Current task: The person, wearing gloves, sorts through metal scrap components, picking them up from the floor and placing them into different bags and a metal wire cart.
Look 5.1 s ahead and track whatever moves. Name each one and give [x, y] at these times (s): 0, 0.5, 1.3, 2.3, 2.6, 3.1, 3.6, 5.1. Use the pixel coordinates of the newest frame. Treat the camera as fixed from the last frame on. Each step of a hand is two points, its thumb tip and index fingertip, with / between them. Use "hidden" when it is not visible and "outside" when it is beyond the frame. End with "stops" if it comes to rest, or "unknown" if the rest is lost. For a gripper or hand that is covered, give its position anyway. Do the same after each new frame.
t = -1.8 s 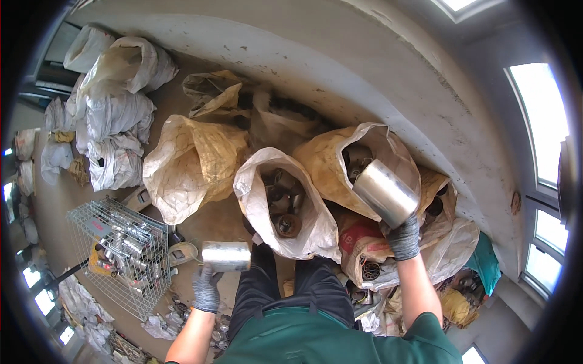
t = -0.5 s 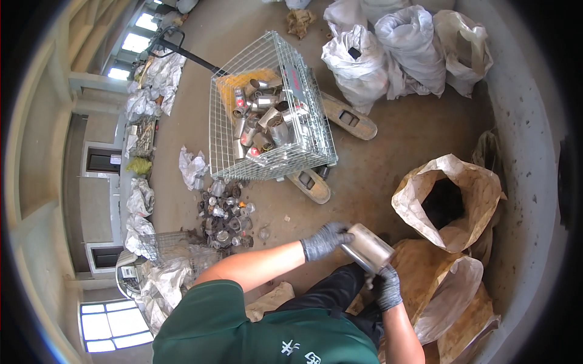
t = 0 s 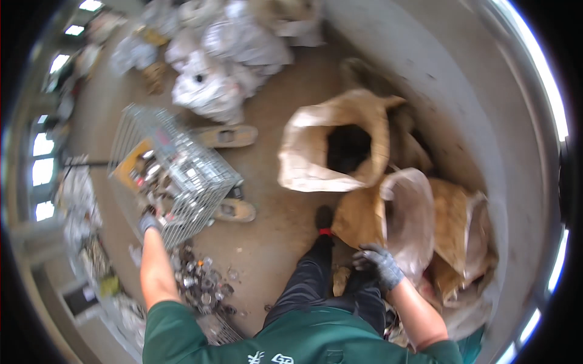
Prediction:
motor cylinder with coloured wires: hidden hidden hidden hidden [478, 236] [460, 270] [411, 240] [398, 213]
steel motor cylinder with yellow wire: hidden hidden hidden hidden [468, 261] [451, 300] [435, 267] [427, 273]
left hand: [164, 195]/[169, 198] [393, 252]/[400, 243] [447, 254]/[451, 246] [451, 252]/[451, 247] [457, 250]/[467, 235] [448, 281]/[477, 246] [408, 270]/[415, 220] [391, 221]/[383, 208]
right hand: [373, 253]/[367, 248] [454, 278]/[452, 274] [431, 212]/[430, 212] [447, 214]/[447, 217] [481, 251]/[477, 254] [467, 278]/[462, 280] [436, 282]/[443, 275] [418, 298]/[420, 296]

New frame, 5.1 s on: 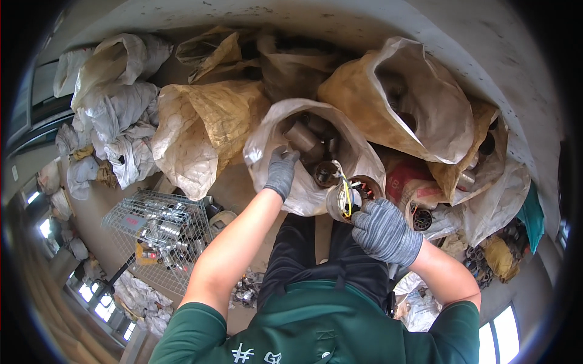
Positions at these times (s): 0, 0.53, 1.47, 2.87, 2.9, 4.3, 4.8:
steel motor cylinder with yellow wire: [355, 198] [296, 222] hidden hidden hidden hidden hidden
motor cylinder with copper coils and wires: hidden hidden hidden hidden hidden [393, 145] [323, 201]
left hand: [298, 156]/[285, 148] [279, 254]/[285, 243] [154, 256]/[154, 253] [377, 149]/[375, 135] [377, 149]/[374, 135] [399, 181]/[389, 169] [314, 227]/[303, 226]
right hand: [360, 238]/[364, 232] [313, 250]/[316, 245] [323, 234]/[329, 202] [348, 95]/[345, 83] [348, 95]/[345, 84] [418, 119]/[412, 129] [369, 115]/[369, 109]

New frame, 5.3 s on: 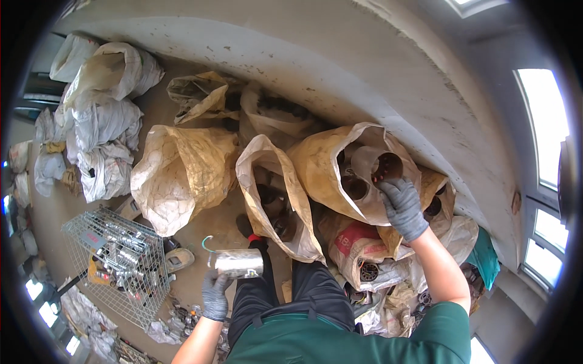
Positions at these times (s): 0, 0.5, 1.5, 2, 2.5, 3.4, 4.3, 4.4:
motor cylinder with copper coils and wires: [237, 263] [133, 278] hidden hidden hidden hidden hidden hidden
motor cylinder with blue and yellow wires: [376, 167] [305, 235] [204, 274] [117, 284] hidden hidden hidden hidden
motor cylinder with red label: hidden hidden hidden hidden hidden hidden [349, 220] [337, 250]
left hand: [223, 276]/[222, 275] [123, 295]/[126, 290] [198, 297]/[186, 287] [118, 293]/[122, 295] [167, 245]/[165, 238] [316, 205]/[324, 192] [354, 237]/[371, 214] [350, 261]/[361, 240]
right hand: [385, 194]/[383, 185] [332, 239]/[318, 238] [233, 259]/[227, 261] [231, 255]/[232, 252] [279, 268]/[277, 261] [319, 170]/[316, 160] [382, 245]/[375, 236] [376, 267]/[366, 258]

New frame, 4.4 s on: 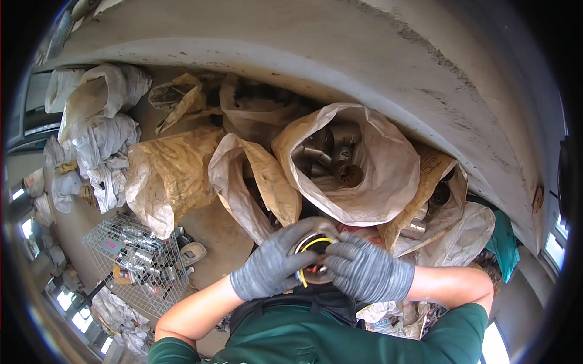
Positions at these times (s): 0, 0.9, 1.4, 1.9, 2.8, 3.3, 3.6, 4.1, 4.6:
motor cylinder with red label: [314, 251] [262, 274] [266, 268] [235, 264] [146, 295] [146, 295] hidden hidden hidden
motor cylinder with green label: hidden hidden hidden [361, 181] [236, 242] [181, 280] [137, 286] hidden hidden
tan sack with white lining: [253, 187] [253, 187] [253, 187] [253, 187] [253, 187] [253, 187] [253, 187] [272, 196] [271, 195]
left hand: [312, 272]/[320, 253] [256, 280]/[242, 276] [256, 279]/[243, 275] [213, 281]/[214, 280] [150, 268]/[153, 265] [172, 287]/[173, 276] [139, 299]/[140, 299] [193, 252]/[192, 249] [229, 205]/[228, 200]
right hand: [340, 282]/[330, 270] [319, 149]/[317, 144] [335, 155]/[331, 147] [380, 209]/[377, 196] [245, 246]/[242, 246] [192, 282]/[193, 273] [218, 262]/[229, 247] [319, 232]/[338, 224] [313, 219]/[322, 203]

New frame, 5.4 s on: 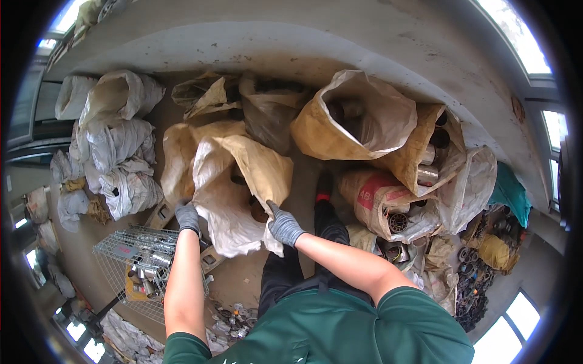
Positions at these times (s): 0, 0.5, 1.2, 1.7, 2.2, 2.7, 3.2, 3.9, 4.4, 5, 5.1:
tan sack with white lining: [239, 191] [262, 176] stops
large tan woven sack: [355, 116] [355, 116] [335, 145] [316, 184] [316, 270] [277, 298] [266, 272] [273, 240] [259, 273] [262, 307] [264, 310]
left hand: [198, 200]/[199, 195] [307, 161]/[297, 152] [310, 202]/[309, 200] [270, 220]/[268, 217] [269, 272]/[271, 266] [235, 319]/[235, 311] [259, 261]/[263, 255] [229, 268]/[227, 262] [228, 285]/[227, 285] [231, 323]/[234, 317] [234, 328]/[236, 322]
right hand: [278, 221]/[277, 202] [395, 164]/[393, 163] [373, 145]/[381, 145] [343, 226]/[344, 227] [306, 290]/[305, 287] [305, 306]/[307, 300] [306, 279]/[306, 276] [275, 281]/[277, 277] [288, 302]/[289, 299] [308, 336]/[310, 331] [309, 342]/[311, 337]

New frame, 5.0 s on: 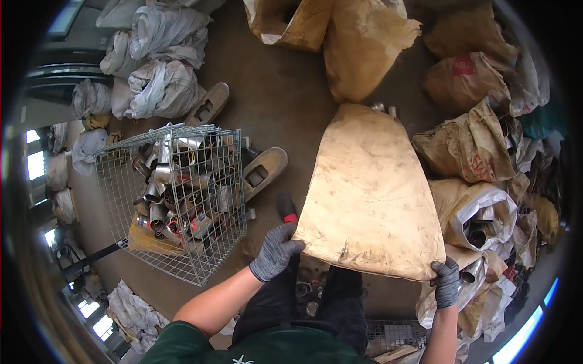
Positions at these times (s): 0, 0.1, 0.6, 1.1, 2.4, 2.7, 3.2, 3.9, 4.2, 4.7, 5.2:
large tan woven sack: [369, 196] [373, 201] [385, 233] [369, 245] [222, 75] stops
dull motor cylinder with red mark: hidden hidden hidden [346, 163] [346, 163] [313, 151] [304, 146] [316, 154] [323, 159] [96, 200] hidden
dull motor cylinder with green mark: hidden hidden hidden [364, 161] [364, 161] [323, 150] [320, 146] [328, 148] [329, 148] [86, 217] hidden
steel motor cylinder with dark emblem: hidden hidden hidden [362, 142] [362, 142] [362, 142] [362, 142] [362, 142] [361, 144] [357, 143] [332, 145]
left hand: [303, 241]/[306, 232] [307, 254]/[308, 245] [304, 260]/[305, 250] [274, 250]/[279, 245] [303, 177]/[291, 172] [314, 150]/[294, 146] [316, 140]/[296, 129] [318, 150]/[320, 141] [312, 144]/[314, 141] [107, 222]/[101, 214] [108, 194]/[100, 194]
right hand: [433, 263]/[431, 257] [435, 274]/[433, 269] [448, 288]/[446, 277] [432, 299]/[425, 291] [358, 201]/[359, 186] [326, 150]/[339, 138] [326, 147]/[326, 128] [368, 123]/[365, 116] [359, 138]/[354, 129] [362, 146]/[357, 143] [342, 148]/[341, 143]

